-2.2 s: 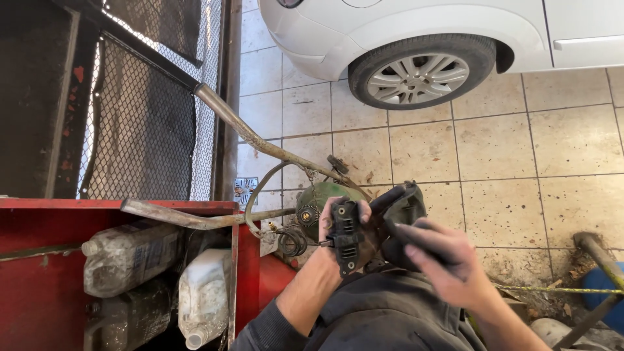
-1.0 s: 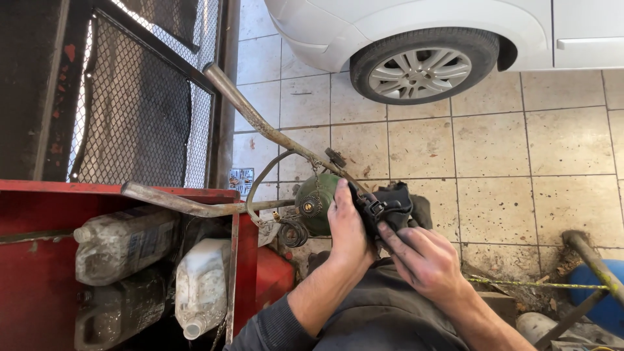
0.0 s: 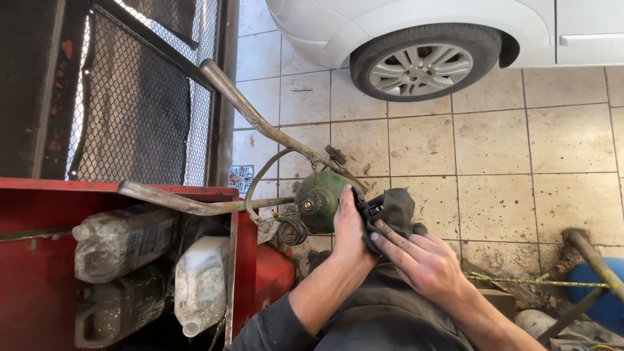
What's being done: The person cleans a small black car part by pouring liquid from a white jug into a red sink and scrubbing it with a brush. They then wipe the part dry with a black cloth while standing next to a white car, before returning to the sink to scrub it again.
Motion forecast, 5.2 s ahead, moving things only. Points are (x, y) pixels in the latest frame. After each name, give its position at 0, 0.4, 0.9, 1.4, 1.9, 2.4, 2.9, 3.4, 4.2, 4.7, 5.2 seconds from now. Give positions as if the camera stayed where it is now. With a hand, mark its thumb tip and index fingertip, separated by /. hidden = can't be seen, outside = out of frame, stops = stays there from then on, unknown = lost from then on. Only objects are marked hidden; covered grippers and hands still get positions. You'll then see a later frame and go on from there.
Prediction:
small black car part: (371, 214) (366, 203) (377, 202) (361, 218) (365, 224) (437, 189) (527, 139) outside outside outside outside
black cloth: (395, 216) (400, 215) (429, 221) (438, 213) (451, 229) (466, 236) (468, 238) (541, 249) (592, 279) (601, 264) outside
left hand: (344, 187)/(366, 195) (343, 186)/(361, 183) (349, 190)/(363, 179) (335, 186)/(374, 196) (355, 185)/(392, 198) (432, 150)/(470, 175) (532, 109)/(550, 132) outside outside outside outside
right hand: (392, 258)/(376, 232) (407, 241)/(404, 216) (451, 210)/(444, 202) (477, 203)/(471, 197) (488, 216)/(481, 209) (570, 229)/(566, 220) (596, 196)/(591, 191) outside outside outside outside

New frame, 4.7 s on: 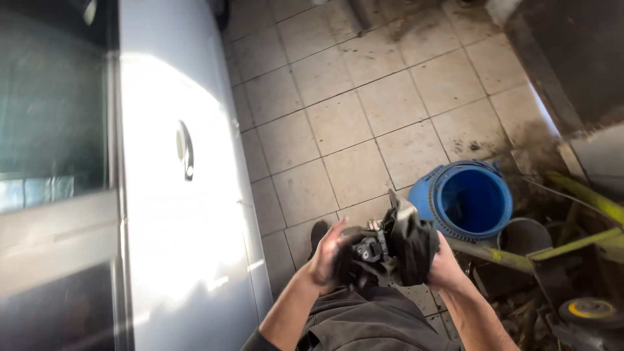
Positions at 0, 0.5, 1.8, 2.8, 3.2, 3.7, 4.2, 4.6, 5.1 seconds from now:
small black car part: (369, 250) (389, 77) (504, 110) (552, 230) (590, 299) outside outside outside outside
black cloth: (411, 246) (414, 140) (505, 124) (593, 307) outside stops
left hand: (342, 215)/(377, 235) (373, 52)/(395, 59) (521, 97)/(516, 112) (557, 227)/(554, 228) unknown
right hand: (400, 238)/(392, 235) (414, 114)/(413, 107) (500, 119)/(515, 116) outside outside outside outside outside outside

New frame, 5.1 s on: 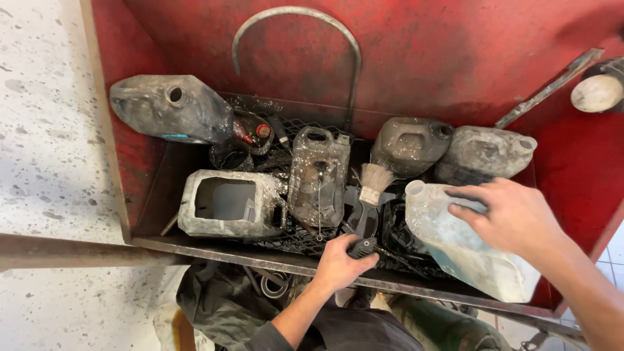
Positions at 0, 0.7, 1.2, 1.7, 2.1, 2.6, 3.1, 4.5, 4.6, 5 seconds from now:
small black car part: (363, 250) (380, 265) (380, 268) (378, 269) (366, 262) (365, 256) (366, 252) (331, 204) (331, 201) (338, 199)
white plastic jug: (470, 242) (484, 263) (483, 264) (483, 268) (469, 254) (455, 232) (438, 246) (464, 242) stops
paintbrush with dark handle: (370, 197) (397, 213) (397, 218) (394, 224) (379, 219) (379, 209) (377, 207) (378, 204) (365, 202) (359, 192)
left hand: (376, 258)/(365, 246) (387, 279)/(374, 255) (387, 283)/(378, 264) (385, 285)/(374, 269) (376, 274)/(368, 261) (378, 267)/(370, 259) (382, 262)/(376, 254) (340, 215)/(329, 202) (344, 210)/(334, 197) (353, 212)/(337, 199)
right hand: (451, 208)/(452, 190) (442, 212)/(436, 196) (444, 213)/(435, 200) (449, 217)/(449, 211) (459, 219)/(457, 200) (483, 238)/(490, 219) (458, 272)/(460, 233) (403, 240)/(395, 211) (398, 243)/(386, 213) (395, 234)/(383, 205)

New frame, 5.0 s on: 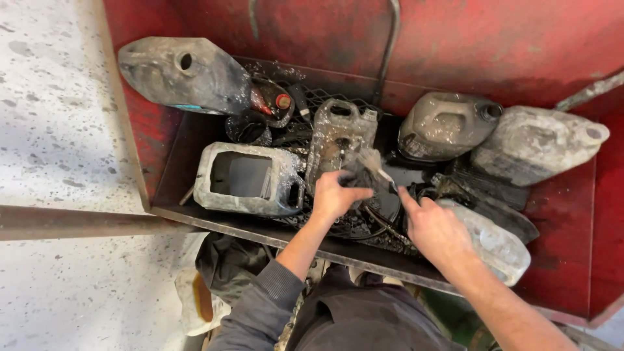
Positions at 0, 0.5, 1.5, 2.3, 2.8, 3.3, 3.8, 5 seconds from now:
small black car part: (357, 180) (353, 178) (342, 181) (344, 185) (338, 184) (337, 184) (337, 180) (342, 198)
paintbrush with dark handle: (381, 174) (382, 182) (373, 191) (376, 189) (367, 188) (367, 189) (367, 189) (374, 177)
left hand: (372, 195)/(356, 180) (372, 191)/(357, 175) (356, 189)/(347, 166) (360, 196)/(346, 171) (355, 194)/(343, 171) (353, 194)/(345, 175) (348, 192)/(340, 173) (345, 205)/(338, 182)
right hand: (415, 221)/(405, 190) (415, 216)/(406, 192) (407, 220)/(398, 194) (404, 223)/(395, 196) (402, 232)/(386, 199) (404, 230)/(385, 203) (399, 226)/(386, 202) (403, 214)/(393, 190)

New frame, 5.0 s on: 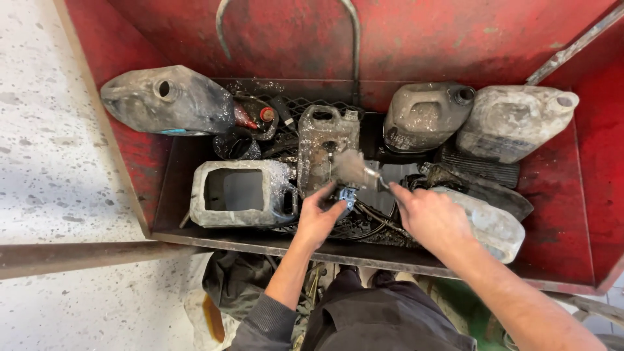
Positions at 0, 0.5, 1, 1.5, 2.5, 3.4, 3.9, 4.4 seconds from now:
small black car part: (343, 198) (339, 197) (341, 199) (341, 195) (337, 198) (335, 196) (322, 198) (321, 193)
paintbrush with dark handle: (369, 175) (369, 177) (367, 179) (374, 173) (355, 177) (351, 175) (345, 193) (345, 201)
left hand: (347, 204)/(339, 182) (344, 200)/(335, 179) (342, 205)/(335, 184) (334, 209)/(329, 188) (334, 208)/(331, 189) (332, 205)/(325, 183) (319, 193)/(319, 180) (317, 190)/(315, 179)
right hand: (402, 209)/(390, 185) (399, 211)/(390, 189) (406, 211)/(388, 186) (423, 205)/(398, 177) (402, 213)/(379, 183) (385, 207)/(375, 183) (373, 219)/(366, 199) (373, 224)/(366, 207)

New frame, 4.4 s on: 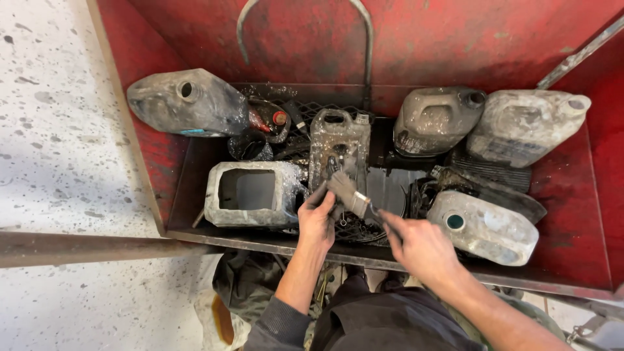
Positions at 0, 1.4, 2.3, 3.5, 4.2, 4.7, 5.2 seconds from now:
small black car part: (334, 195) (338, 171) (329, 184) (327, 179) (331, 182) (341, 193) (331, 194)
paintbrush with dark handle: (359, 204) (392, 209) (351, 195) (351, 207) (354, 197) (369, 167) (385, 182)
left hand: (331, 192)/(329, 181) (326, 181)/(327, 169) (323, 188)/(323, 178) (317, 191)/(318, 181) (324, 193)/(325, 184) (328, 202)/(332, 192) (334, 211)/(325, 197)
right hand: (386, 228)/(380, 211) (415, 238)/(405, 219) (383, 224)/(373, 197) (383, 231)/(375, 213) (387, 223)/(380, 206) (408, 203)/(392, 174) (417, 218)/(409, 197)

